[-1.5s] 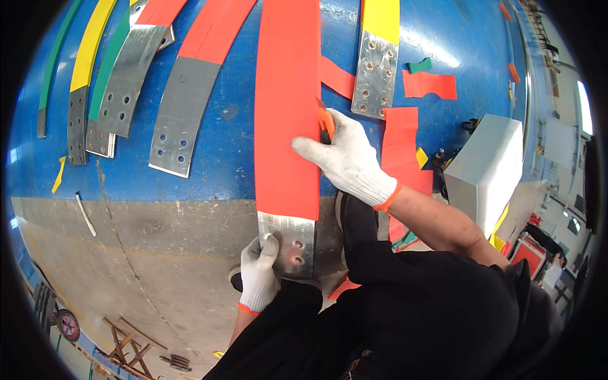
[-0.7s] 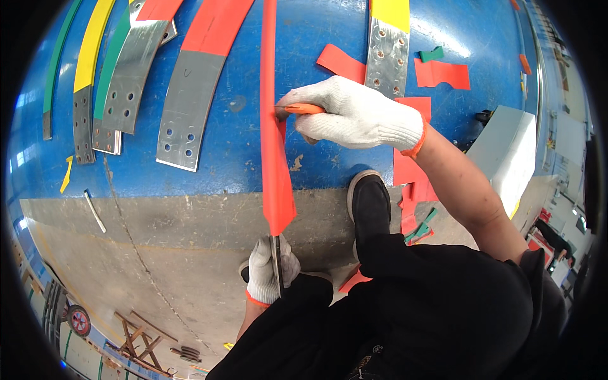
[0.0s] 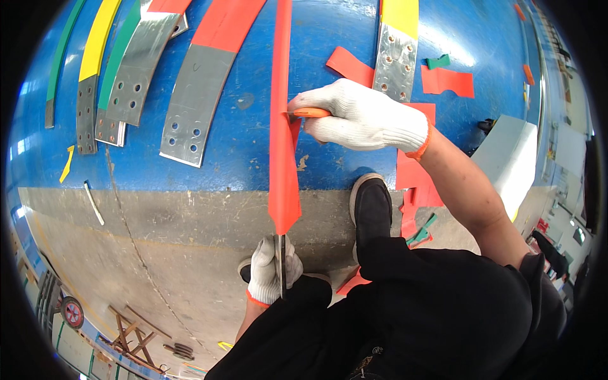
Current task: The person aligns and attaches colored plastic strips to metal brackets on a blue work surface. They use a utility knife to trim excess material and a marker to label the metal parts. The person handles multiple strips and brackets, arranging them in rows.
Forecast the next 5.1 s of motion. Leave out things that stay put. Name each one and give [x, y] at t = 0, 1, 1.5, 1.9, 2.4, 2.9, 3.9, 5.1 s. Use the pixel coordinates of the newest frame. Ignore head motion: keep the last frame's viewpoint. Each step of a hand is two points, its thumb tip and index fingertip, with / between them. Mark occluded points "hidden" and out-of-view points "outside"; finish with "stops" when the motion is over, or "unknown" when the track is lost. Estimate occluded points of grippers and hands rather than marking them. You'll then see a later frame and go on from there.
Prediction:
red-sleeved metal bar: [279, 109] [303, 99] [296, 89] [306, 70] [311, 73] [304, 68] [308, 57] [315, 14]
orange utility knife: [310, 113] [347, 114] [370, 109] [350, 118] [287, 138] [338, 157] [330, 112] [356, 170]
square red sleeve offcut: hidden hidden hidden hidden [272, 207] [274, 187] [372, 195] [369, 192]
left hand: [260, 236]/[280, 256] [278, 231]/[289, 237] [276, 242]/[288, 239] [291, 234]/[292, 226] [312, 224]/[305, 225] [299, 220]/[291, 217] [258, 217]/[254, 214] [243, 240]/[225, 229]
right hand: [315, 127]/[290, 113] [348, 124]/[318, 115] [353, 118]/[336, 105] [329, 131]/[330, 130] [253, 162]/[276, 161] [323, 191]/[336, 187] [308, 123]/[310, 130] [367, 180]/[364, 168]

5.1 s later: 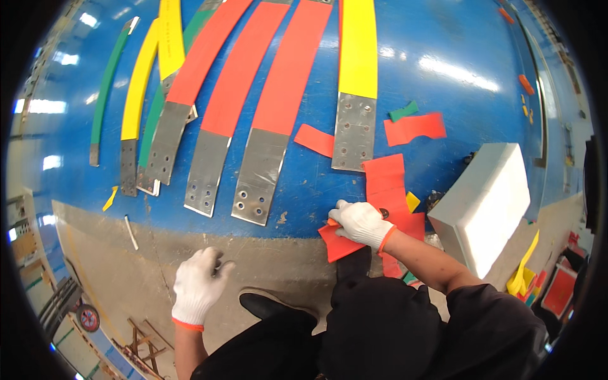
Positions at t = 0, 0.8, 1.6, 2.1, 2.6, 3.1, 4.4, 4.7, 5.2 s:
orange utility knife: [333, 222] [427, 135] [440, 164] stops
square red sleeve offcut: [342, 240] [415, 135] [411, 152] stops
white marker pen: [131, 233] [131, 233] [127, 232] [303, 206] [399, 165] [374, 157] [397, 177] [315, 188] [334, 164]
small white marker cap: hidden hidden hidden [282, 216] [302, 256] stops
wide yellow-sleeved metal bar: [358, 65] [358, 65] [358, 65] [358, 65] [358, 65] [359, 75] [294, 70] [279, 94] [297, 96]
left hand: [228, 267]/[218, 258] [237, 228]/[224, 225] [133, 240]/[130, 239] [282, 222]/[284, 210] [303, 261]/[296, 255] [326, 172]/[313, 151] [237, 141]/[242, 147] [219, 172]/[226, 180] [266, 202]/[272, 190]
right hand: [340, 230]/[338, 220] [427, 141]/[437, 134] [364, 165]/[375, 157] [297, 192]/[279, 201] [399, 169]/[392, 163] [362, 159]/[372, 147] [378, 179]/[392, 164] [299, 186]/[315, 172] [301, 139]/[301, 147]

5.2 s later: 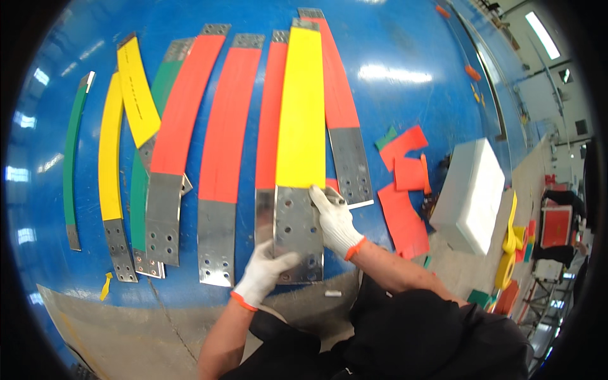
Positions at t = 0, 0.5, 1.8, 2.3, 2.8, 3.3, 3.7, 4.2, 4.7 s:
white marker pen: [357, 205] [335, 199] [377, 82] [266, 93] hidden hidden hidden hidden hidden
wide yellow-sleeved metal bar: [301, 147] [306, 144] [265, 163] [278, 138] [279, 157] [285, 160] stops
left hand: [299, 257]/[295, 243] [303, 261]/[300, 251] [294, 272]/[252, 245] [294, 275]/[256, 255] [290, 271]/[253, 260] [284, 273]/[275, 276] [280, 269]/[281, 272] stops
right hand: [314, 188]/[311, 195] [314, 191]/[314, 196] [366, 96]/[363, 82] [289, 99]/[263, 108] [301, 99]/[264, 107] [305, 102]/[263, 105] [306, 113]/[263, 116] stops

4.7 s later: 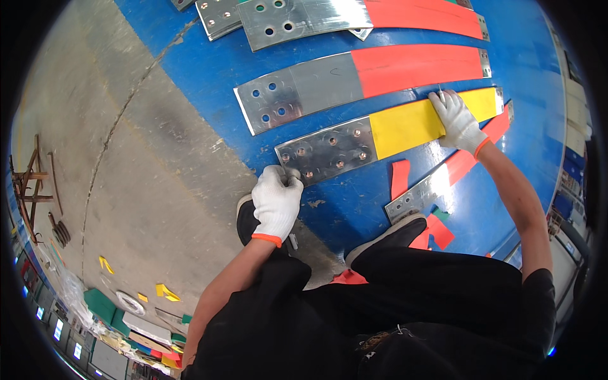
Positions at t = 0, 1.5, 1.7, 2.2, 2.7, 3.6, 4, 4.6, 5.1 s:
white marker pen: hidden [423, 151] [358, 179] [302, 184] [300, 157] [319, 178] [317, 151] [316, 174] [327, 159]
left hand: [293, 174]/[284, 176] [289, 191]/[275, 138] [295, 191]/[278, 134] [296, 186]/[277, 136] [294, 187]/[276, 135] [294, 187]/[285, 139] stops
right hand: [446, 135]/[433, 94] [403, 154]/[404, 123] [343, 178]/[331, 161] [297, 189]/[296, 176] [284, 159]/[292, 157] [315, 184]/[311, 170] [307, 151]/[305, 145] [314, 176]/[309, 165] [318, 163]/[317, 154]

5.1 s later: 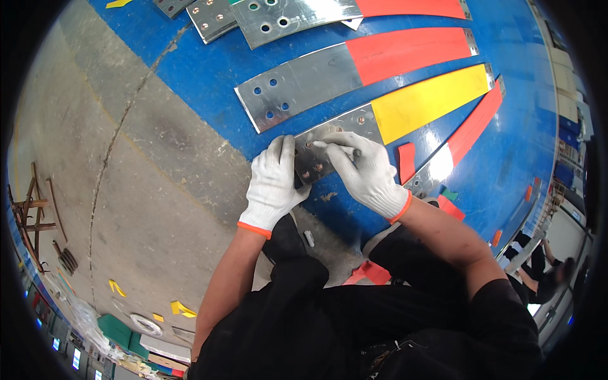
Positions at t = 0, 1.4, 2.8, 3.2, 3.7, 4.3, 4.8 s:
white marker pen: [336, 148] [338, 198] [367, 178] [366, 166] [381, 178] [388, 145] [385, 150]
right hand: [328, 153]/[326, 144] [334, 207]/[333, 194] [364, 185]/[363, 172] [358, 173]/[356, 159] [375, 181]/[374, 170] [379, 148]/[378, 142] [375, 153]/[377, 140]

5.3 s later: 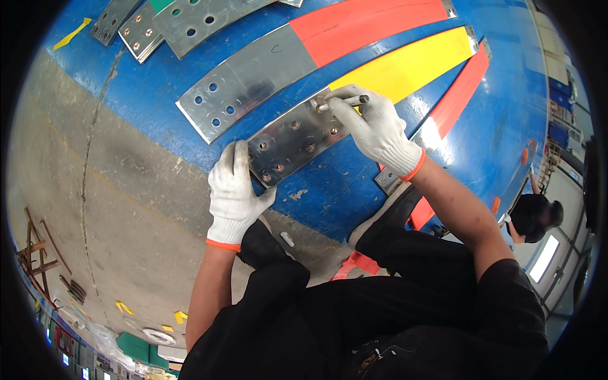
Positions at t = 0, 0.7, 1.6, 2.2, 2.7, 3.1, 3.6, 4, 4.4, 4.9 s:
white marker pen: [344, 103] [320, 153] [361, 210] hidden hidden hidden hidden hidden hidden hidden
wide yellow-sleeved metal bar: [372, 83] [367, 90] [374, 90] [380, 84] [387, 83] [393, 83] [387, 86] [384, 93] [380, 97] [425, 92]
left hand: [266, 184]/[241, 139] [266, 186]/[241, 139] [276, 187]/[246, 131] [284, 176]/[266, 116] [284, 175]/[261, 113] [293, 184]/[265, 119] [288, 204]/[260, 144] [284, 203]/[263, 150] [289, 205]/[272, 155] [347, 192]/[338, 137]
right hand: [334, 104]/[328, 103] [316, 157]/[308, 142] [350, 216]/[349, 206] [316, 157]/[312, 156] [309, 151]/[307, 160] [313, 152]/[309, 160] [341, 143]/[345, 146] [373, 66]/[385, 60] [376, 62]/[387, 58] [417, 61]/[425, 60]

